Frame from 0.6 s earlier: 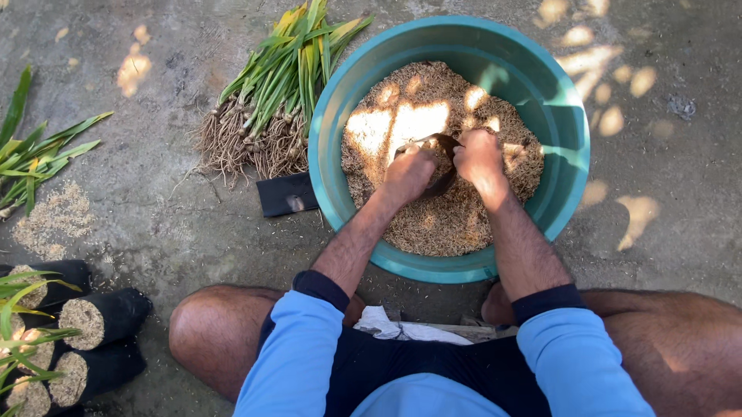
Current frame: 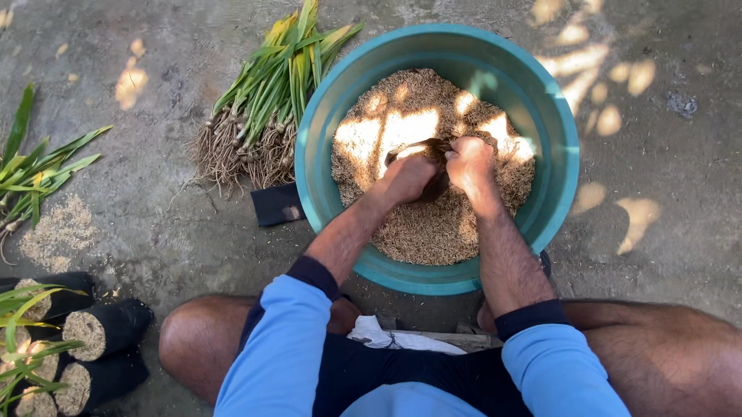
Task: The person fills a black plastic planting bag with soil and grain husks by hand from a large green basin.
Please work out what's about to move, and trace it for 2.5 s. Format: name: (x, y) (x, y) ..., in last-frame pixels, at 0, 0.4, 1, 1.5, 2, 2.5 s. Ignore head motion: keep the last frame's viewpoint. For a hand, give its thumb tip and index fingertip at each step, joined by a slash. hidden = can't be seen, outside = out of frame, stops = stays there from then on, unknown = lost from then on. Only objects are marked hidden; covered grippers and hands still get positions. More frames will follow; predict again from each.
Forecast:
black plastic planting bag: (430, 169) (415, 166) stops
left hand: (430, 180)/(429, 175) (402, 153)/(386, 136) (400, 155)/(390, 152) (404, 150)/(402, 160) (398, 148)/(390, 153) (404, 158)/(400, 160)
right hand: (453, 147)/(451, 147) (416, 172)/(418, 177) (448, 157)/(438, 147) (419, 182)/(422, 186) (433, 158)/(430, 160) (420, 181)/(422, 183)

